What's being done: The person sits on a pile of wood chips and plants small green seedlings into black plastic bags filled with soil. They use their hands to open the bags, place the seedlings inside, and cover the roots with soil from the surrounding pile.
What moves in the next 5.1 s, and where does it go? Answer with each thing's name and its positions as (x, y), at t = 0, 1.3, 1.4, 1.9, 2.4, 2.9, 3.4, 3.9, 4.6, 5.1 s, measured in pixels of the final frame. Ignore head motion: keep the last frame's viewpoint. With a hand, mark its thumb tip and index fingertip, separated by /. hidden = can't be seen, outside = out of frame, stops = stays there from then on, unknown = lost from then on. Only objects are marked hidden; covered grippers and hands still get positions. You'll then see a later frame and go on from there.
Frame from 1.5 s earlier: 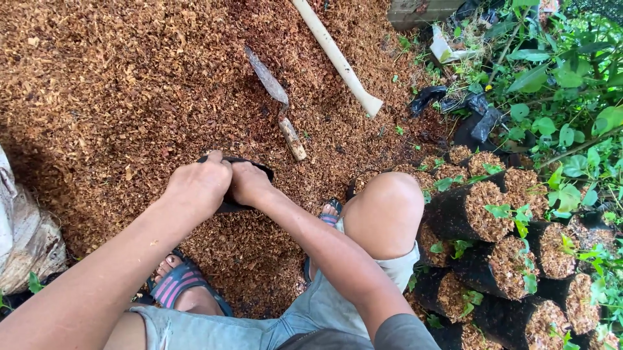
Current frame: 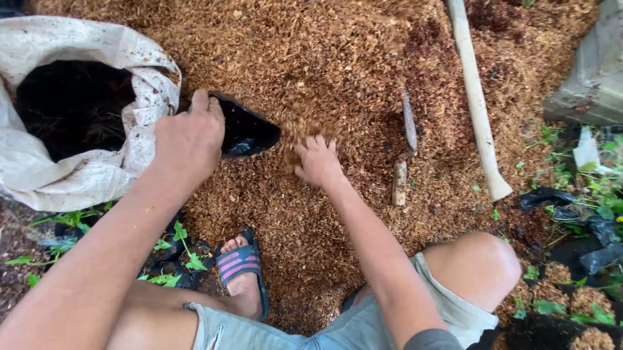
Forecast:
black plastic planting bag: (241, 129) (341, 172) (347, 171) (338, 160) (342, 172) (335, 162) (337, 165) (336, 168) (319, 174) (324, 167)
left hand: (200, 133)/(209, 101) (326, 163)/(337, 135) (326, 165)/(338, 139) (317, 162)/(327, 136) (328, 173)/(337, 152) (325, 162)/(331, 143) (314, 161)/(324, 145) (312, 168)/(318, 162) (298, 172)/(304, 174) (300, 175)/(311, 171)
right hand: (298, 168)/(299, 151) (339, 218)/(345, 182) (341, 208)/(350, 189) (363, 185)/(366, 173) (373, 163)/(355, 152) (386, 164)/(382, 166) (326, 223)/(346, 180) (346, 213)/(352, 200) (331, 155)/(343, 150) (311, 166)/(308, 177)

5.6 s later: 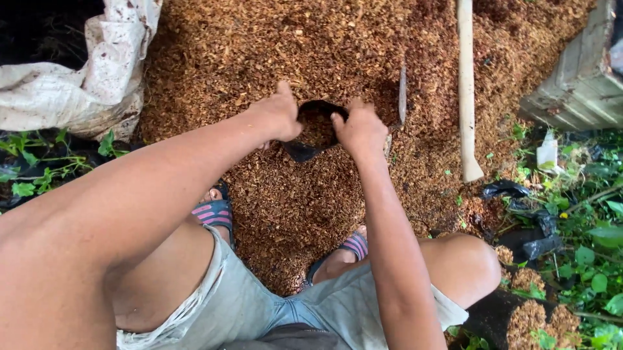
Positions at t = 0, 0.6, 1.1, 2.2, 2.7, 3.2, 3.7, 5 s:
black plastic planting bag: (315, 129) (313, 141) (305, 135) (309, 118) (299, 137) (317, 134) (312, 127) (312, 129)
left hand: (289, 128)/(282, 98) (289, 115)/(290, 90) (242, 126)/(239, 117) (284, 150)/(277, 128) (259, 137)/(256, 122) (295, 126)/(288, 102) (292, 128)/(283, 106) (303, 156)/(304, 162)
right hand: (337, 118)/(350, 114) (350, 143)/(349, 154) (339, 166)/(334, 159) (317, 159)/(318, 161) (339, 147)/(338, 143) (351, 134)/(353, 122) (313, 137)/(304, 130) (301, 142)/(300, 149)

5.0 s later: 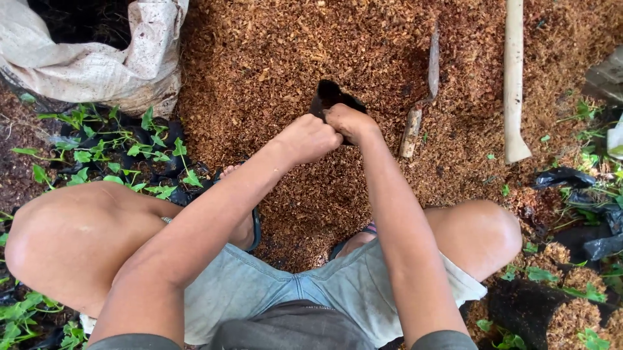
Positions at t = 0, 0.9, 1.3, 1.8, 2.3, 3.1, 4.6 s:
black plastic planting bag: (337, 109) (349, 114) (352, 125) (339, 119) (343, 104) (342, 91) (335, 114)
left hand: (325, 135)/(326, 143) (326, 118)/(333, 119) (333, 147)/(343, 146) (286, 91)/(295, 80) (316, 135)/(311, 122) (316, 128)/(308, 103) (317, 115)/(309, 85)
right hand: (325, 122)/(325, 130) (378, 110)/(382, 104) (369, 100)/(372, 103) (389, 99)/(379, 115) (344, 141)/(352, 130) (340, 137)/(339, 129) (335, 124)/(322, 126)

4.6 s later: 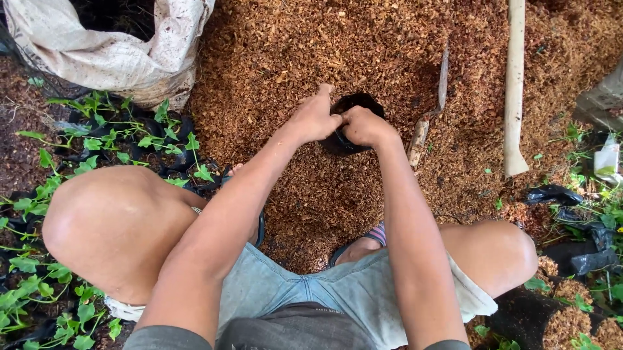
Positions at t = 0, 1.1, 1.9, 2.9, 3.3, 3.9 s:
black plastic planting bag: (354, 122) (353, 136) (354, 132) (356, 135) (350, 131) (349, 135)
left hand: (339, 120)/(333, 92) (335, 111)/(331, 94) (334, 118)/(329, 99) (335, 118)/(334, 97) (331, 120)/(338, 98) (327, 127)/(336, 105)
right hand: (351, 131)/(338, 132) (364, 119)/(352, 115) (377, 183)/(380, 172) (413, 124)/(421, 100) (340, 138)/(336, 135) (336, 142)/(332, 138)

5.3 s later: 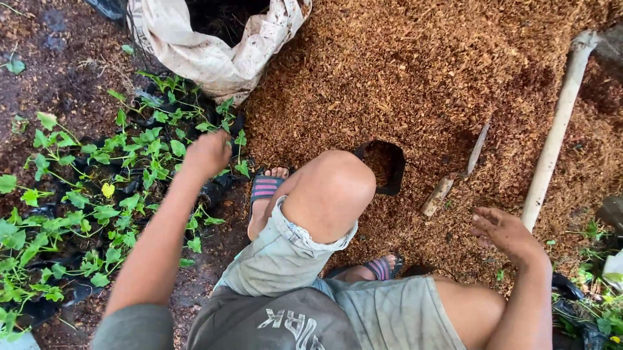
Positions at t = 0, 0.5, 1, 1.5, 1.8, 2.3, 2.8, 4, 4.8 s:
green seedling with root ball in small black bag: (214, 189) (212, 188) (199, 195) (253, 174) (297, 157) (405, 115) (543, 199) (524, 167) (534, 159)
left hand: (222, 148)/(225, 142) (238, 178)/(248, 193) (235, 174)/(234, 181) (223, 164)/(230, 167) (217, 161)/(224, 163) (381, 108)/(372, 109) (502, 184)/(500, 184) (494, 141)/(474, 130) (517, 140)/(493, 121)
right hand: (477, 217)/(476, 209) (477, 236)/(473, 226) (475, 240)/(473, 232) (476, 247)/(473, 242) (475, 251)/(474, 240) (494, 242)/(495, 219) (539, 207)/(529, 188) (523, 187)/(514, 189) (551, 198)/(538, 187)

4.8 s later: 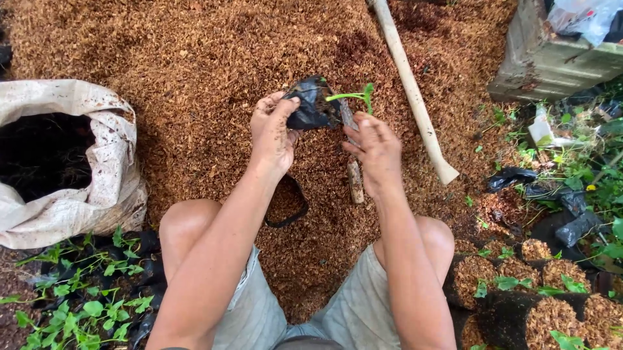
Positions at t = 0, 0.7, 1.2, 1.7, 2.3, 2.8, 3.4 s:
green seedling with root ball in small black bag: (312, 104) (342, 121) (344, 123) (342, 132) (361, 128) (352, 129) (350, 131)
left hand: (300, 98)/(283, 95) (319, 129)/(314, 96) (325, 146)/(318, 96) (317, 155)/(315, 109) (322, 135)/(317, 119) (330, 151)/(318, 125) (322, 145)/(321, 143)
right hand: (364, 119)/(356, 116) (374, 126)/(364, 119) (380, 126)/(366, 120) (376, 129)/(362, 120) (397, 122)/(381, 120) (391, 122)/(374, 123) (381, 129)/(371, 124)

